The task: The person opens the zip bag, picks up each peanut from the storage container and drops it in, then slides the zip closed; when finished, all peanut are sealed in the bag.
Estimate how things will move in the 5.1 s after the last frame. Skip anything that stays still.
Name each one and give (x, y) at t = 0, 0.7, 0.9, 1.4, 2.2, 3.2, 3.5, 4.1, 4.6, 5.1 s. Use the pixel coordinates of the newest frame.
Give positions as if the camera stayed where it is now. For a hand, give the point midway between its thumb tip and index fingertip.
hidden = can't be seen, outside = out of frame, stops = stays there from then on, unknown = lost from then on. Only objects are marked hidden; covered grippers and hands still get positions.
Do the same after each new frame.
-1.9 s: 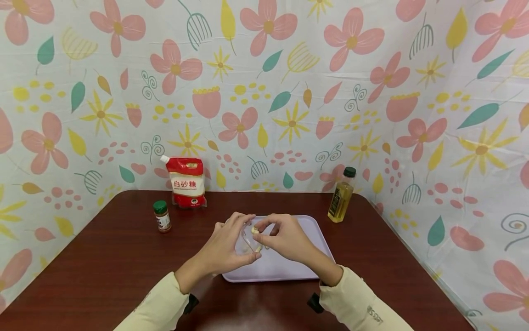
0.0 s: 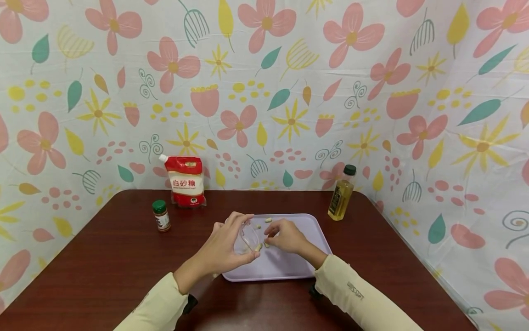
peanut in shell: (266, 245) (266, 243) (265, 243) (265, 242) (265, 229) (253, 233) (254, 236) hidden hidden hidden
right hand: (273, 239) (274, 244) (273, 244) (273, 242) (272, 231) (261, 235) (261, 234) (267, 227) (267, 238) (268, 247)

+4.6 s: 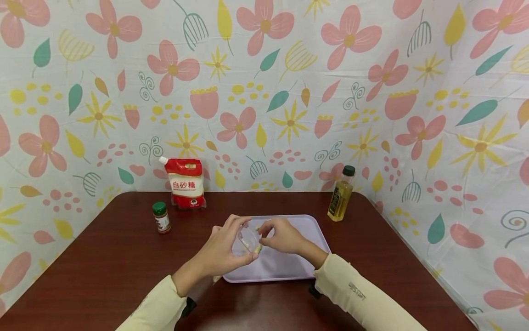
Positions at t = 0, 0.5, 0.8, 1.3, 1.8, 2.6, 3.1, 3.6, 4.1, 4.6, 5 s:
peanut in shell: (257, 249) (257, 249) (257, 249) (259, 251) (262, 241) (273, 229) (273, 209) (262, 204) hidden hidden hidden
left hand: (264, 236) (264, 236) (263, 235) (263, 236) (263, 233) (266, 231) stops
right hand: (267, 238) (268, 248) (269, 252) (271, 253) (273, 248) (281, 237) (281, 220) (270, 219) (272, 218) (285, 227) (293, 235)

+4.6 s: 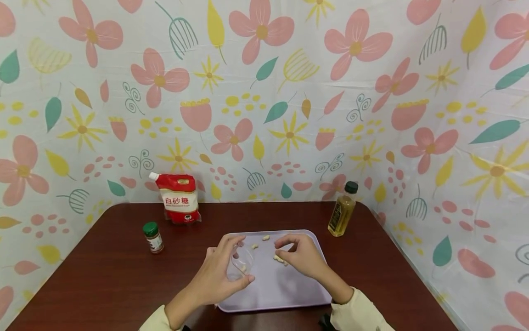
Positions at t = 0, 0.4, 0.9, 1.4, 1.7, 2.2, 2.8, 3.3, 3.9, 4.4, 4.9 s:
peanut in shell: (283, 261) (283, 261) (286, 260) (286, 261) (286, 261) (284, 259) (277, 254) (270, 254) (252, 257) hidden hidden
right hand: (283, 251) (292, 257) (294, 261) (294, 264) (294, 263) (292, 259) (285, 258) (276, 259) (260, 258) (269, 249) (280, 247)

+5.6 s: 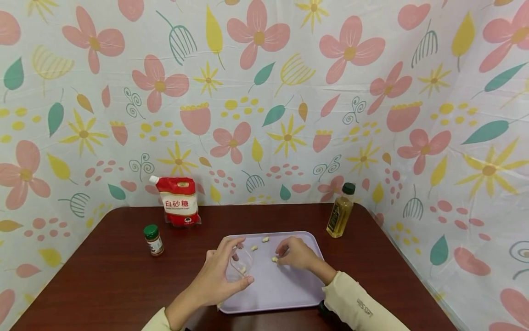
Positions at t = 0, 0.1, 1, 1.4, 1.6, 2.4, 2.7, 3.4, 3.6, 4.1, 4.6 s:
peanut in shell: (275, 259) (275, 259) (275, 260) (272, 258) (271, 256) (254, 252) (247, 253) hidden hidden hidden hidden
right hand: (285, 260) (285, 261) (284, 262) (281, 261) (280, 260) (264, 257) (256, 257) (258, 253) (258, 262) (254, 276) (253, 278)

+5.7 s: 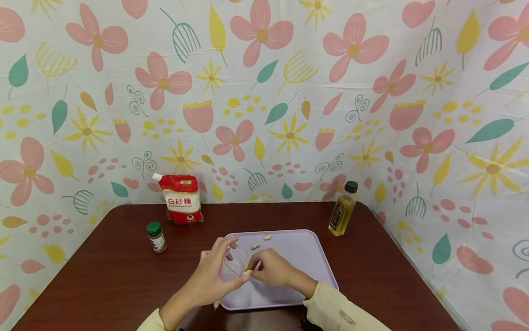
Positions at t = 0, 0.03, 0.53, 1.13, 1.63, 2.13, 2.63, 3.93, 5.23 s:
peanut in shell: (248, 272) (248, 272) (253, 260) (251, 246) hidden hidden hidden hidden hidden
peanut in shell: hidden hidden (245, 269) (245, 269) (245, 269) (245, 269) (245, 269) (248, 266) (234, 246)
right hand: (257, 273) (258, 273) (263, 261) (260, 248) (251, 249) (256, 246) (256, 253) (256, 267) (243, 248)

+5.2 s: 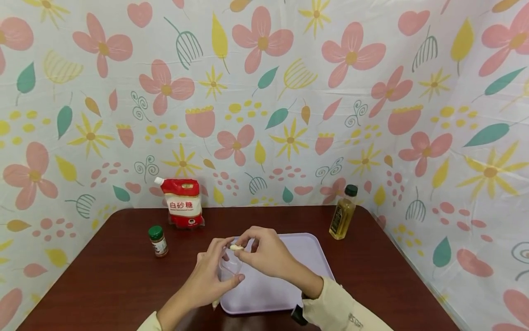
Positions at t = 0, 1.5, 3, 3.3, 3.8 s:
peanut in shell: hidden (254, 250) (256, 241) (255, 239) (243, 245)
right hand: (245, 251) (263, 248) (264, 242) (264, 242) (252, 248)

